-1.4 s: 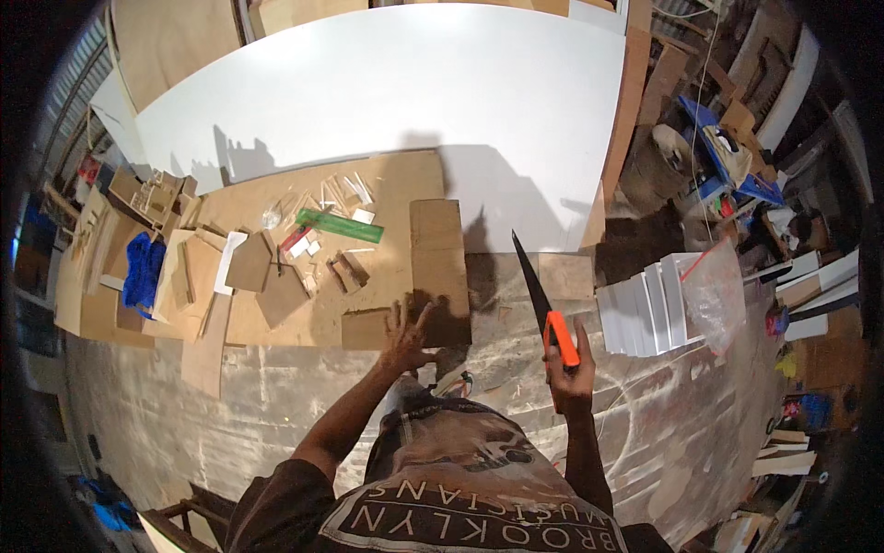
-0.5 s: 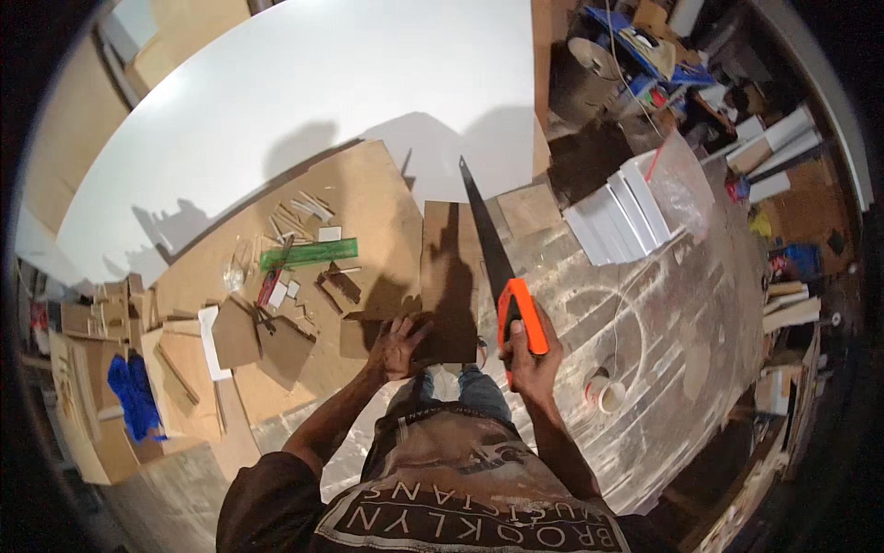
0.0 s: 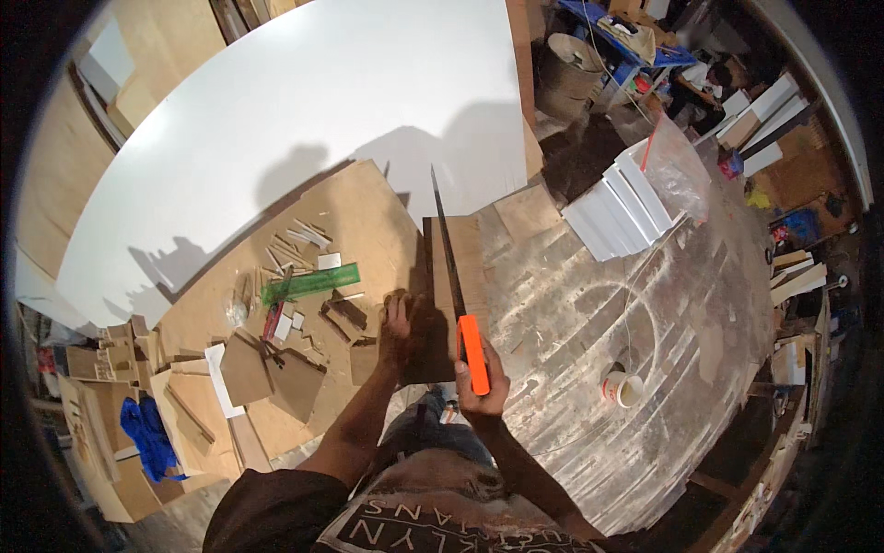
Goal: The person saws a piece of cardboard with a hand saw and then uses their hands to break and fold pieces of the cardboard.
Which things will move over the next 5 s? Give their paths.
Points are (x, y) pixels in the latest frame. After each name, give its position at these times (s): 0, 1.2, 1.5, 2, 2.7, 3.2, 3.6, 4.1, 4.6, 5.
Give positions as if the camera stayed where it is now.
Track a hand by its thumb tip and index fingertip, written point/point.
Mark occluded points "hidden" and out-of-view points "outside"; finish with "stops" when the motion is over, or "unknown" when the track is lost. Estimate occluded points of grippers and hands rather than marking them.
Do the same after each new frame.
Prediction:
hand saw with orange handle: (460, 301) (439, 313) (441, 314) (447, 315) (471, 332) (461, 329) (452, 330) (447, 334) (451, 334) (465, 328)
L-shaped brown cardboard sheet: (445, 301) (452, 300) (454, 299) (454, 298) (448, 303) (453, 308) (468, 307) (465, 306) stops
left hand: (419, 321)/(416, 297) (428, 318)/(427, 292) (421, 317)/(423, 293) (423, 235)/(419, 222) (451, 380)/(445, 333) (433, 368)/(436, 335) (430, 316)/(438, 291) (419, 316)/(429, 293) (443, 219)/(439, 205) (447, 226)/(447, 222)
right hand: (459, 361)/(482, 332) (437, 373)/(452, 353) (441, 374)/(455, 355) (447, 382)/(464, 363) (465, 399)/(482, 380) (456, 394)/(471, 374) (444, 389)/(462, 371) (437, 395)/(455, 379) (440, 402)/(461, 383) (452, 404)/(478, 384)

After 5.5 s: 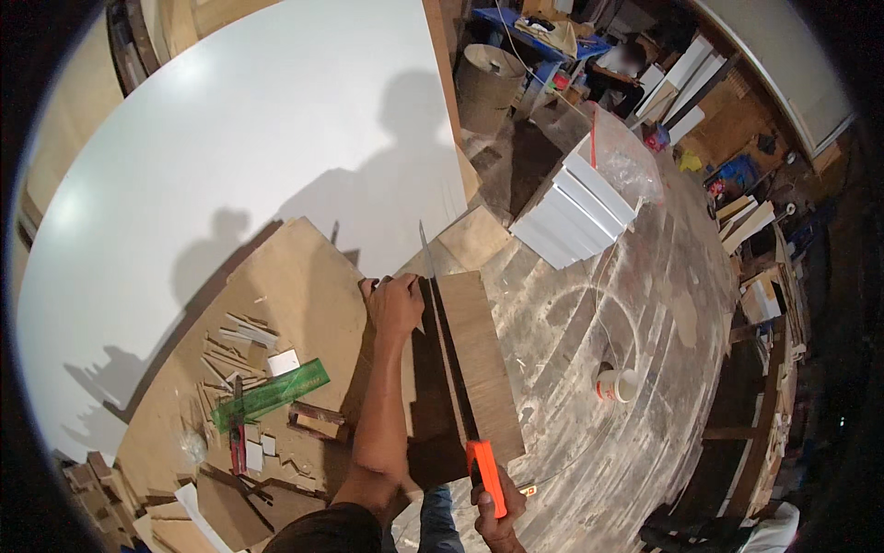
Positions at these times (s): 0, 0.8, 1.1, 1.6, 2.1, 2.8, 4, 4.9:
hand saw with orange handle: (464, 404) (460, 409) (471, 339) (460, 350) (458, 369) (464, 378) (462, 392) (437, 310)
right hand: (485, 489)/(488, 465) (486, 494)/(487, 469) (492, 416)/(508, 390) (479, 427)/(506, 392) (473, 454)/(497, 424) (484, 459)/(498, 433) (471, 461)/(488, 434) (442, 371)/(456, 341)

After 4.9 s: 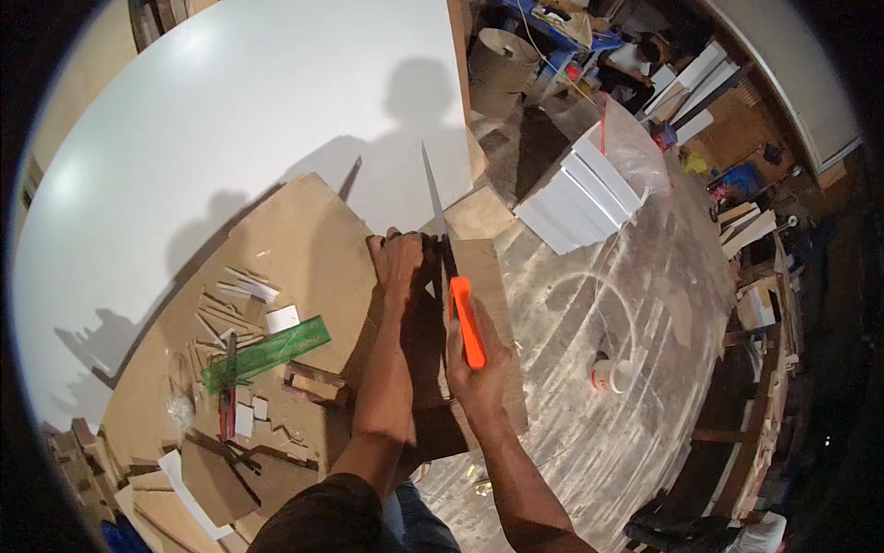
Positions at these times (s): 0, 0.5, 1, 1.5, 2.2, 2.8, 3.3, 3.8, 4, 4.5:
hand saw with orange handle: (452, 270) (461, 325) (475, 362) (457, 277) (468, 343) (461, 297) (476, 369) (464, 304) (465, 324) (477, 359)
right hand: (453, 333)/(469, 303) (469, 402)/(486, 372) (484, 446)/(504, 411) (464, 340)/(483, 307) (475, 423)/(501, 387) (465, 364)/(488, 330) (478, 436)/(499, 399) (469, 367)/(491, 332) (476, 392)/(492, 356) (486, 437)/(508, 402)

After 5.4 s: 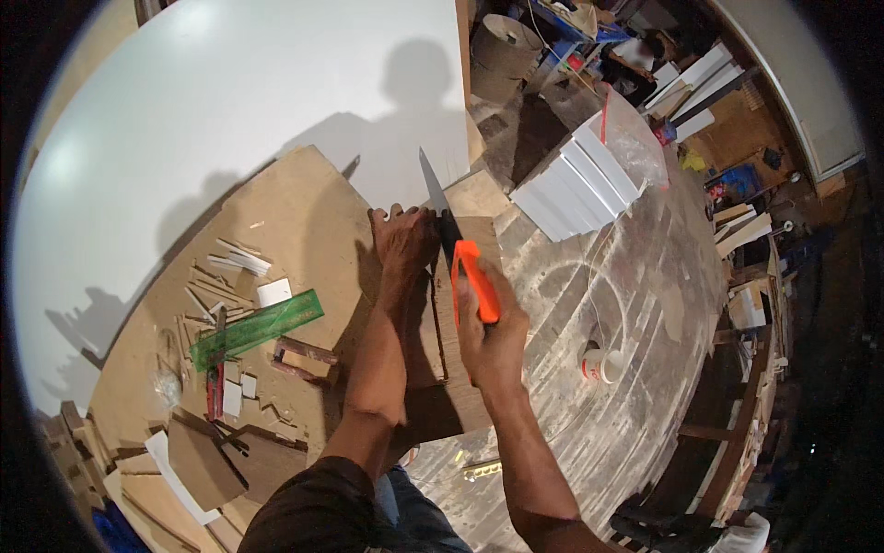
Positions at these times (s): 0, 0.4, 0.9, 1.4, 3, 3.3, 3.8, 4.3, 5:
hand saw with orange handle: (452, 241) (447, 226) (447, 280) (472, 340) (471, 347) (475, 338) (474, 330) (456, 242) (467, 340)
right hand: (466, 305)/(480, 276) (456, 288)/(470, 265) (457, 348)/(467, 321) (483, 411)/(499, 383) (478, 436)/(496, 401) (487, 400)/(503, 368) (486, 383)/(498, 352) (455, 321)/(470, 292) (475, 394)/(485, 369)

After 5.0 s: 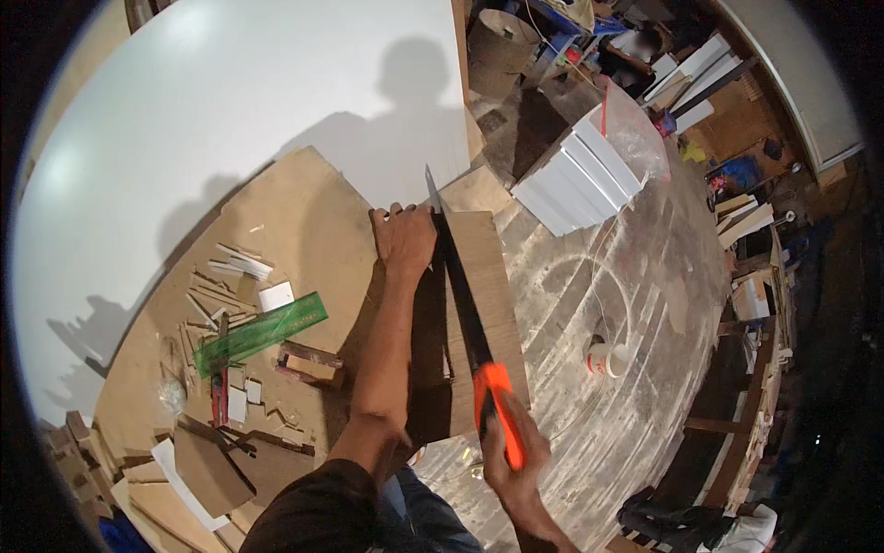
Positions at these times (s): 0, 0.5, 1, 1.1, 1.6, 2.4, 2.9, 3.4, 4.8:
hand saw with orange handle: (475, 340) (455, 258) (456, 281) (475, 359) (473, 347) (480, 357) (455, 256) (455, 285) (477, 348)
right hand: (484, 395)/(494, 369) (465, 341)/(477, 312) (465, 363)/(477, 335) (481, 428)/(494, 401) (481, 411)/(491, 382) (484, 414)/(499, 384) (458, 338)/(472, 309) (467, 359)/(479, 331) (483, 409)/(493, 381)

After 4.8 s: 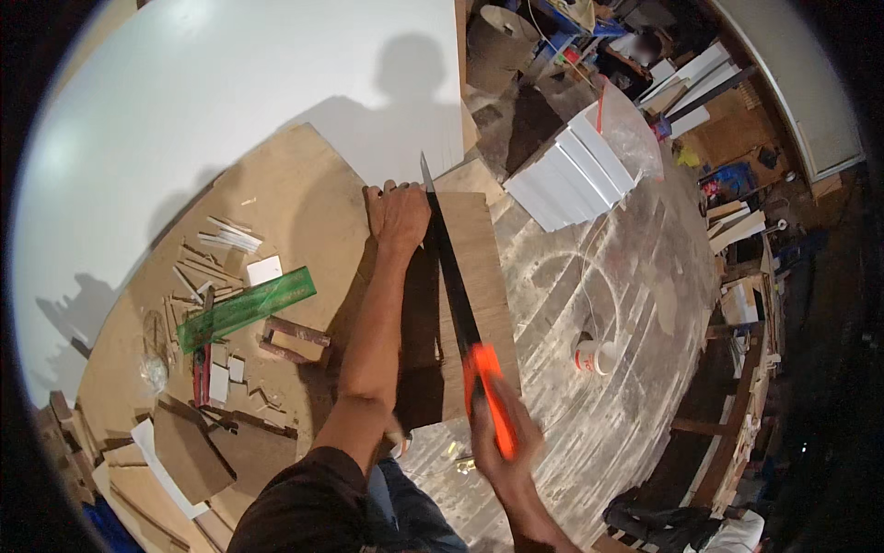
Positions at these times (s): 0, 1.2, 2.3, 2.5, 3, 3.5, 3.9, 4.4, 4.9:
hand saw with orange handle: (466, 324) (464, 338) (468, 307) (449, 227) (449, 219) (447, 240) (448, 230) (452, 234) (460, 225)
left hand: (411, 192)/(409, 201) (410, 195)/(410, 202) (416, 185)/(415, 192) (422, 183)/(420, 190) (420, 184)/(414, 188) (422, 186)/(415, 186) (422, 189)/(417, 191) (425, 184)/(418, 188) (430, 190)/(424, 188)
right hand: (471, 388)/(483, 359) (477, 424)/(497, 394) (485, 381)/(501, 349) (470, 306)/(485, 277) (469, 278)/(478, 254) (474, 294)/(484, 266) (468, 237)/(475, 221) (481, 317)/(499, 278) (517, 194)/(508, 214)

